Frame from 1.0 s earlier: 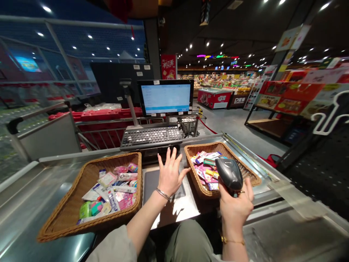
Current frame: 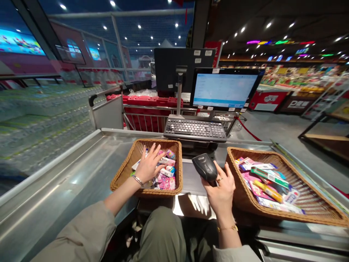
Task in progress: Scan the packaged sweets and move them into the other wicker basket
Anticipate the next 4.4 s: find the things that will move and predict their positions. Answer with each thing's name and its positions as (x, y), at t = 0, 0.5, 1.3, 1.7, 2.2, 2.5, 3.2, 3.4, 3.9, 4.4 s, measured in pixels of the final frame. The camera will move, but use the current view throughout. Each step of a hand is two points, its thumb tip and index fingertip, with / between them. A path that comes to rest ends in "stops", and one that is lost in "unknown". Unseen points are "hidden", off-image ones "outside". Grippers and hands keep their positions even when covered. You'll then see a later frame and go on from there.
black barcode scanner: (205, 168) (196, 167) (195, 168) (197, 168) (199, 169) (200, 170) (200, 169) (201, 170) (206, 169) (213, 170)
white candy stick with purple ends: (166, 172) (166, 172) (166, 172) (166, 172) (166, 172) (166, 172) (163, 167) (165, 162) (165, 157) (172, 152)
left hand: (164, 165)/(166, 154) (159, 169)/(165, 160) (160, 173)/(162, 170) (160, 171)/(162, 168) (162, 167)/(161, 169) (162, 166)/(161, 168) (160, 162)/(160, 161) (158, 161)/(159, 159) (158, 156)/(158, 154) (162, 152)/(163, 149)
right hand: (204, 177)/(206, 175) (196, 176)/(198, 174) (195, 176)/(197, 174) (197, 177)/(199, 175) (199, 177)/(201, 175) (200, 177)/(202, 174) (200, 178)/(202, 177) (201, 178)/(202, 176) (204, 177)/(207, 174) (211, 178)/(214, 175)

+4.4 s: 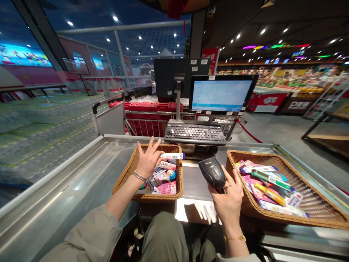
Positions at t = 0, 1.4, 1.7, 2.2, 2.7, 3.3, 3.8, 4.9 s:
black barcode scanner: (212, 173) (226, 178) (227, 178) (226, 179) (225, 179) (224, 179) (232, 178) (284, 188)
white candy stick with purple ends: (172, 156) (199, 154) (201, 154) (203, 154) (203, 154) (203, 152) (208, 151) (232, 155)
left hand: (163, 157)/(163, 154) (190, 155)/(190, 153) (192, 155)/(192, 152) (194, 155)/(194, 152) (194, 155)/(195, 152) (193, 154)/(194, 151) (198, 152)/(199, 149) (224, 156)/(224, 152)
right hand: (210, 182)/(213, 178) (227, 188)/(228, 182) (227, 188)/(230, 182) (226, 188)/(228, 183) (226, 189)/(228, 180) (225, 190)/(227, 181) (233, 189)/(235, 181) (270, 192)/(294, 188)

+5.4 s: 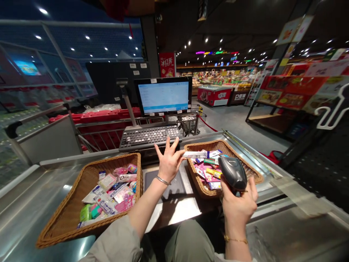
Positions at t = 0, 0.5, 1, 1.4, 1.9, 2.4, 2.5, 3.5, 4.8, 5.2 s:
black barcode scanner: (233, 173) (245, 176) (227, 172) (203, 170) (175, 170) (158, 174) (156, 175) (148, 174) stops
white candy stick with purple ends: (196, 154) (212, 168) stops
left hand: (184, 156)/(184, 152) (204, 160)/(200, 144) (184, 163)/(181, 149) (165, 169)/(163, 155) (135, 177)/(134, 164) (120, 186)/(118, 172) (119, 187)/(118, 173) (117, 178)/(121, 169) (120, 175)/(125, 174) (114, 180)/(120, 173)
right hand: (221, 177)/(237, 175) (232, 178)/(242, 182) (216, 177)/(229, 175) (196, 178)/(207, 171) (171, 179)/(178, 170) (156, 183)/(160, 179) (155, 183)/(159, 179) (147, 183)/(150, 180) stops

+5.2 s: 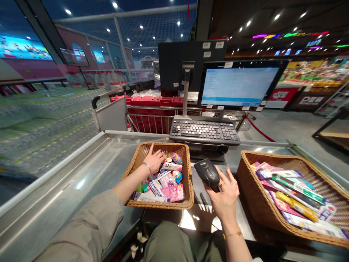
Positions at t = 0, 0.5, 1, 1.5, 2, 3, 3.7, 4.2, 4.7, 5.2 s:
black barcode scanner: (207, 173) (208, 174) (209, 174) (209, 174) (209, 177) (225, 181) (245, 189) (255, 194) stops
pink candy pack: hidden (163, 159) (163, 159) (162, 156) (160, 167) (179, 160) (203, 156) (214, 155) (217, 154) (219, 154)
left hand: (161, 163)/(167, 158) (161, 164)/(164, 156) (163, 161)/(164, 161) (164, 159)/(163, 153) (161, 171)/(157, 165) (179, 166)/(178, 156) (202, 163)/(199, 151) (211, 163)/(209, 149) (214, 162)/(214, 148) (216, 162)/(216, 147)
right hand: (206, 182)/(209, 180) (207, 182)/(210, 181) (207, 182)/(211, 181) (208, 183)/(211, 182) (209, 186)/(212, 186) (224, 191)/(228, 188) (245, 202)/(249, 191) (258, 208)/(260, 196) (260, 211)/(262, 199) (262, 211)/(263, 198)

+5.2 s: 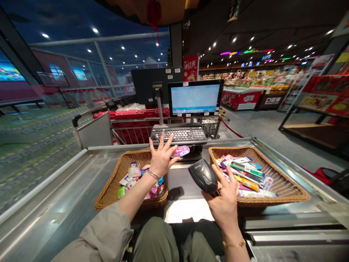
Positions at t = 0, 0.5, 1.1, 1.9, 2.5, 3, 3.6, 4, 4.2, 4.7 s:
black barcode scanner: (203, 176) (204, 176) (219, 174) (248, 175) (277, 184) (287, 189) (257, 179) (222, 171) (206, 171) (181, 167)
pink candy pack: (181, 151) (182, 151) (191, 150) (207, 154) (223, 161) (230, 173) stops
left hand: (180, 158)/(179, 147) (182, 158)/(180, 147) (191, 158)/(189, 146) (209, 160)/(208, 148) (221, 164)/(225, 153) (235, 170)/(239, 155) (208, 168)/(209, 154) (185, 170)/(185, 156) (170, 171)/(169, 157) (145, 173)/(145, 161)
right hand: (206, 187)/(206, 177) (207, 185)/(208, 174) (219, 184)/(223, 172) (240, 183)/(254, 175) (260, 188)/(286, 186) (268, 190)/(297, 190) (245, 184)/(259, 180) (217, 179)/(224, 172) (204, 179)/(207, 172) (181, 175)/(183, 171)

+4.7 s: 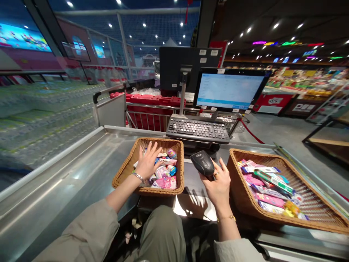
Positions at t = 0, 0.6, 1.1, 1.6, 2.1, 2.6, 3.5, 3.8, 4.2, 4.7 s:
black barcode scanner: (203, 164) (191, 161) (191, 162) (193, 163) (195, 163) (196, 164) (210, 165) (213, 167) (215, 167) (219, 167)
white and brown Dove chocolate bar: (167, 162) (167, 162) (167, 162) (167, 162) (165, 164) (167, 156) (187, 147) (194, 147) (204, 145) (211, 145)
left hand: (161, 161)/(162, 149) (162, 160)/(163, 155) (160, 160)/(160, 161) (160, 171)/(158, 163) (160, 176)/(160, 167) (160, 162)/(162, 156) (178, 152)/(179, 145) (185, 152)/(186, 143) (196, 151)/(195, 141) (201, 151)/(202, 142)
right hand: (202, 172)/(204, 168) (191, 169)/(192, 168) (191, 170)/(192, 168) (192, 170)/(194, 169) (194, 171)/(196, 169) (196, 171)/(197, 170) (208, 175)/(211, 170) (212, 176)/(215, 172) (214, 176)/(217, 170) (217, 176)/(222, 171)

